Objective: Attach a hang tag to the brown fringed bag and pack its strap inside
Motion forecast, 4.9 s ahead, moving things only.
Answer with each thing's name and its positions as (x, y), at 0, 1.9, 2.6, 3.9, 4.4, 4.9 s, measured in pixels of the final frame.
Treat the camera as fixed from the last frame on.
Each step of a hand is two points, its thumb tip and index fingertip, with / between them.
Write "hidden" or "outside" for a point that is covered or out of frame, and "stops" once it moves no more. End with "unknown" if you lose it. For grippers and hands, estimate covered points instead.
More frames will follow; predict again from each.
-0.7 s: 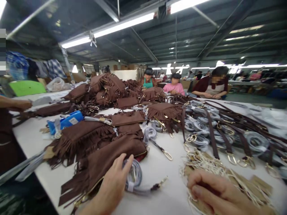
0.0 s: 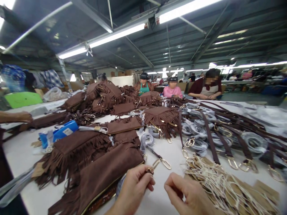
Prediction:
brown fringed bag with red lining: (105, 175) (106, 175) (105, 179) (112, 176) (111, 170) (114, 174)
coiled plastic-wrapped strap with clasp: (122, 185) (162, 172) (150, 199) (162, 202) hidden hidden
left hand: (152, 176)/(155, 178) (94, 178)/(102, 178) (95, 170)/(105, 162) (133, 168)/(138, 160) (132, 166)/(140, 156) (129, 165)/(134, 155)
right hand: (167, 185)/(171, 198) (145, 178)/(147, 182) (130, 176)/(133, 183) (144, 164)/(143, 168) unknown

